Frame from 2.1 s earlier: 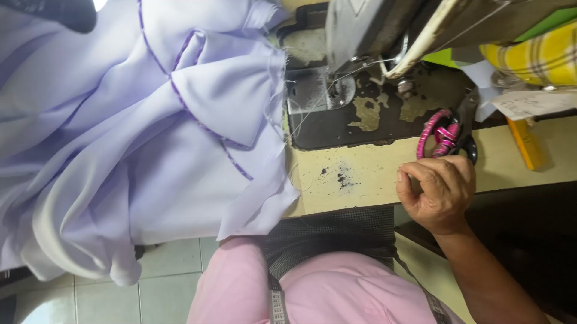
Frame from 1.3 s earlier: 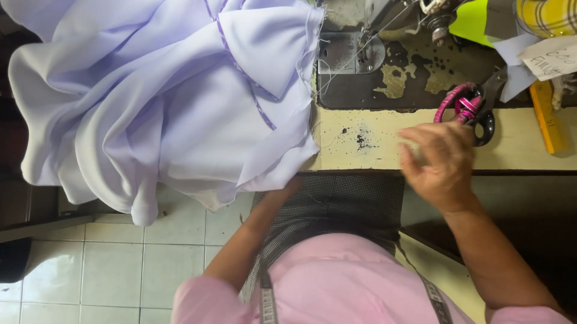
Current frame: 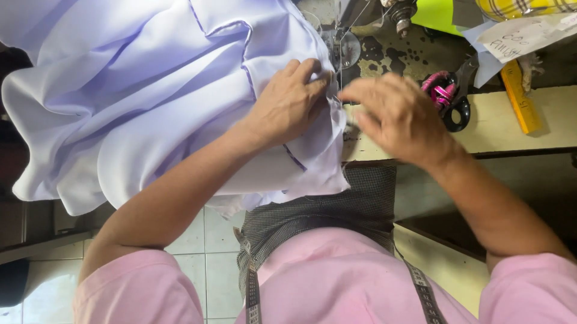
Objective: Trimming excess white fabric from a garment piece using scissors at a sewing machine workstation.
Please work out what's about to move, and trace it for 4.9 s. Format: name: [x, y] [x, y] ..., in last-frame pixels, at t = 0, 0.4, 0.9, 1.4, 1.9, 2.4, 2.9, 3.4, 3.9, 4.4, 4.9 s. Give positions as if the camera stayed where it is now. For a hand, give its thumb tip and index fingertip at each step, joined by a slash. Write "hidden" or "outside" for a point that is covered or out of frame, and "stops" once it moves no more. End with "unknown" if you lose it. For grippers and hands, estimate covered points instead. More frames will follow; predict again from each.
pale lavender-white garment with purple trim: [176, 99] [179, 100] [184, 99] [188, 101] [191, 104] [193, 104] [191, 104] [188, 100] [192, 109] stops
left hand: [329, 97]/[326, 80] [330, 108]/[331, 84] [336, 101]/[340, 69] [334, 105]/[339, 73] [332, 106]/[339, 74] [336, 97]/[345, 64] [330, 83]/[336, 63] [329, 79]/[338, 58] [333, 100]/[333, 86] [341, 82]/[333, 83] [341, 89]/[335, 78]
right hand: [353, 112]/[341, 97] [362, 74]/[343, 63] [349, 58]/[357, 52] [350, 62]/[352, 54] [371, 67]/[352, 42] [366, 70]/[345, 57] [371, 68]/[345, 58] [369, 67]/[346, 57] [373, 65]/[351, 50] stops

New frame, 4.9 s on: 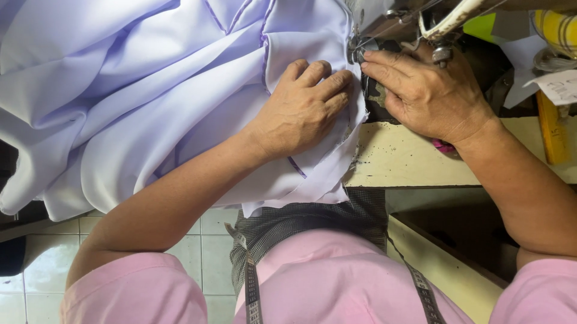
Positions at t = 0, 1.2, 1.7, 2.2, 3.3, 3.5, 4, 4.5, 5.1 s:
pale lavender-white garment with purple trim: [180, 99] [182, 114] [184, 119] [182, 112] [174, 114] [173, 116] [175, 111] [171, 116] [175, 118]
left hand: [350, 110]/[343, 96] [294, 57]/[292, 39] [368, 109]/[366, 90] [302, 76]/[328, 58] [320, 67]/[330, 70] [319, 67]/[333, 70] [334, 76]/[337, 68] [329, 66]/[328, 68] [333, 87]/[339, 82]
right hand: [391, 81]/[363, 66] [369, 139]/[361, 134] [363, 155]/[355, 151] [366, 136]/[352, 118] [342, 71]/[360, 76] [352, 65]/[360, 77] [353, 68]/[361, 79] [368, 96]/[356, 73] [365, 110]/[356, 79]

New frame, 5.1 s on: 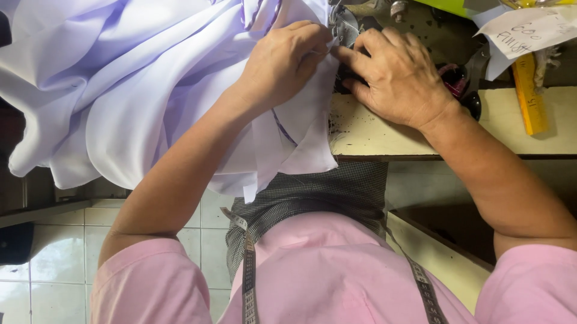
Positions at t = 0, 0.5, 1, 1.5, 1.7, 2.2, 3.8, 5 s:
left hand: [314, 56]/[319, 50] [316, 66]/[318, 73] [328, 67]/[322, 76] [327, 62]/[320, 78] [325, 69]/[321, 82] [319, 83]/[326, 71] unknown
right hand: [348, 82]/[337, 51] [352, 70]/[343, 50] [353, 72]/[341, 51] [354, 72]/[339, 50] [355, 68]/[338, 48] [360, 69]/[335, 53] [360, 72]/[338, 40] [319, 63]/[325, 51]

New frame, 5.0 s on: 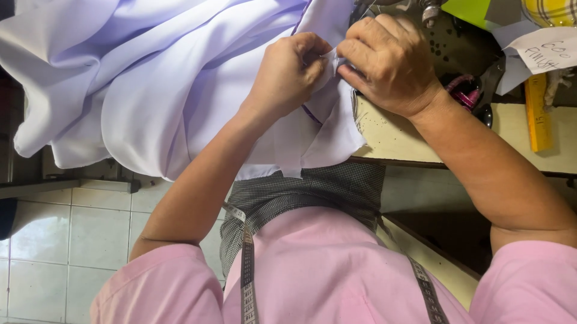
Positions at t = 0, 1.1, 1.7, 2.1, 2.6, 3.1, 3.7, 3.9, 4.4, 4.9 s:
pale lavender-white garment with purple trim: [185, 76] [184, 76] [186, 76] [189, 75] [190, 72] [191, 71] stops
left hand: [317, 63]/[330, 60] [327, 60]/[334, 63] [329, 74]/[332, 60] [325, 60]/[328, 58] [332, 51]/[321, 51] [329, 54]/[323, 49] [335, 56]/[321, 51] [335, 57]/[325, 49] [330, 52]/[320, 49] [335, 58]/[323, 55]
right hand: [339, 61]/[348, 51] [341, 57]/[347, 57] [342, 54]/[347, 59] [345, 53]/[344, 43] [335, 54]/[339, 43] [336, 50]/[341, 39] [337, 51]/[343, 46] [337, 49]/[341, 48] [342, 55]/[343, 36] [339, 51]/[343, 48]

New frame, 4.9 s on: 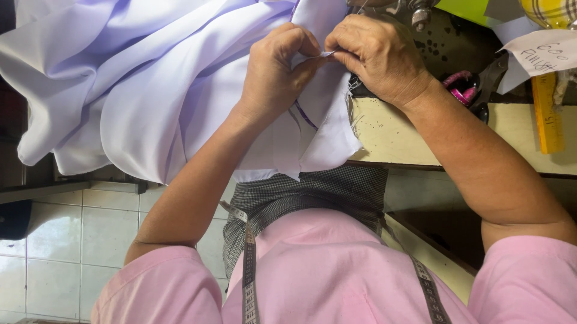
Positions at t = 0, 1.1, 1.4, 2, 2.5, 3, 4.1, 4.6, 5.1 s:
left hand: [326, 60]/[313, 58] [335, 79]/[330, 85] [337, 78]/[333, 85] [337, 85]/[337, 95] [331, 78]/[334, 82] [334, 70]/[342, 59] [329, 55]/[320, 66] [332, 72]/[330, 76] [332, 70]/[332, 75]
right hand: [331, 53]/[334, 51] [380, 62]/[360, 57] [380, 61]/[354, 48] [388, 61]/[348, 54] [378, 77]/[345, 54] [381, 65]/[349, 41] [365, 93]/[351, 73] [370, 98]/[354, 74] [365, 99]/[351, 71]

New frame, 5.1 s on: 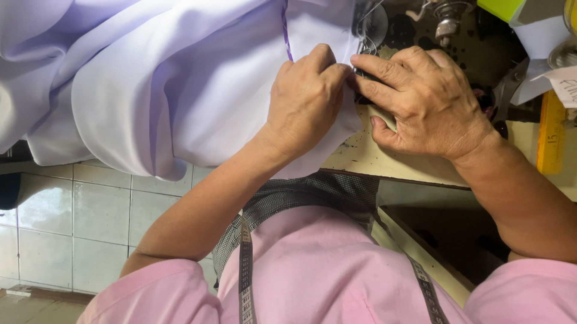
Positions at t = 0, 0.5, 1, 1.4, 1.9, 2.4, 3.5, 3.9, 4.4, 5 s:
left hand: [338, 75]/[338, 80] [337, 84]/[346, 74] [346, 80]/[345, 71] [346, 70]/[344, 57] [330, 80]/[338, 64] [338, 90]/[328, 86] [340, 74]/[335, 84] [342, 89]/[338, 90] [336, 87]/[341, 90] [334, 77]/[340, 81]
right hand: [372, 110]/[360, 79] [375, 113]/[361, 80] [374, 110]/[360, 71] [372, 109]/[358, 59] [375, 109]/[353, 58] [373, 110]/[353, 58] [364, 126]/[356, 88] [368, 125]/[362, 88] [366, 125]/[364, 89] [367, 122]/[365, 80]

